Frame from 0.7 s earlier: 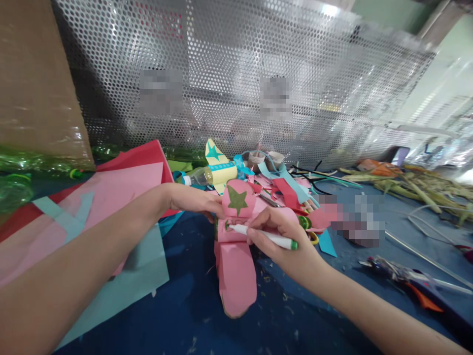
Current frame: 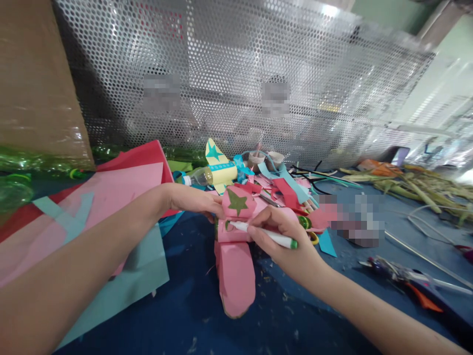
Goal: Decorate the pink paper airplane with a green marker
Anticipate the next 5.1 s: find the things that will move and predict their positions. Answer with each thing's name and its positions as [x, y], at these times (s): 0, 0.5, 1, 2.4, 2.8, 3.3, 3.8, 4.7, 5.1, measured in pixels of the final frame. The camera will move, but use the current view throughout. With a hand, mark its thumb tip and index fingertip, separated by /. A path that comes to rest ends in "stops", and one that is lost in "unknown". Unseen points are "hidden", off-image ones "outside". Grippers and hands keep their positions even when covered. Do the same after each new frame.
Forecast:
left hand: [232, 223]/[246, 223] [232, 224]/[236, 232] [233, 224]/[239, 230] [233, 227]/[237, 233] [230, 224]/[236, 233] [230, 226]/[239, 230] [232, 225]/[243, 228] [232, 226]/[238, 227] [232, 225]/[241, 228]

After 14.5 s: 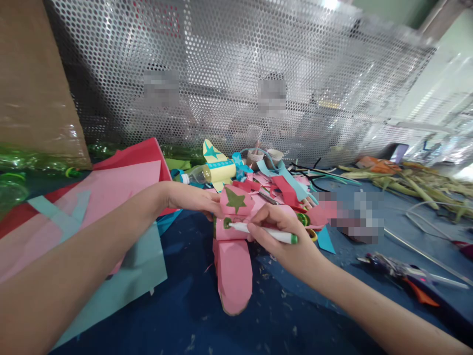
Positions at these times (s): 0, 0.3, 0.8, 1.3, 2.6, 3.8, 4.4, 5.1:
white marker with green end: [263, 232] [264, 233] [263, 234] [267, 233] [280, 229] [284, 225] [300, 227] [338, 183]
pink paper airplane: [239, 235] [240, 235] [240, 236] [239, 235] [242, 231] [245, 230] [246, 231] [248, 225]
left hand: [228, 222]/[236, 224] [228, 221]/[235, 224] [229, 222]/[238, 223] [231, 223]/[238, 224] [225, 204]/[235, 203] [223, 219]/[229, 204] [223, 240]/[236, 212] [222, 238]/[234, 207]
right hand: [247, 225]/[257, 236] [248, 225]/[257, 235] [246, 227]/[257, 237] [253, 223]/[267, 235] [264, 220]/[272, 226] [267, 210]/[275, 222] [295, 201]/[289, 226] [344, 165]/[330, 179]

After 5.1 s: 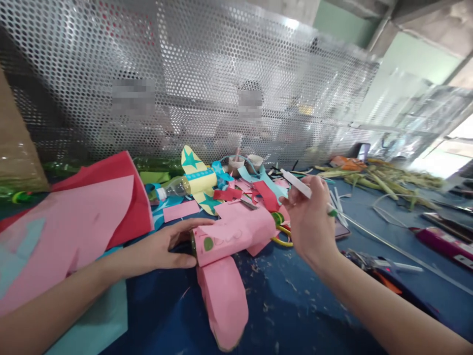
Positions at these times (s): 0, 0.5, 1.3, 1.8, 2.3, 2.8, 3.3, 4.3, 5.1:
white marker with green end: [308, 192] [263, 234] [255, 238] [254, 238] [254, 239] [254, 238] [256, 235] stops
left hand: [199, 262]/[214, 223] [204, 251]/[215, 224] stops
right hand: [311, 175]/[301, 189] [252, 219]/[260, 235] [240, 229]/[252, 240] [239, 229]/[251, 241] [241, 228]/[252, 238] [242, 227]/[252, 237] [245, 226]/[255, 237] stops

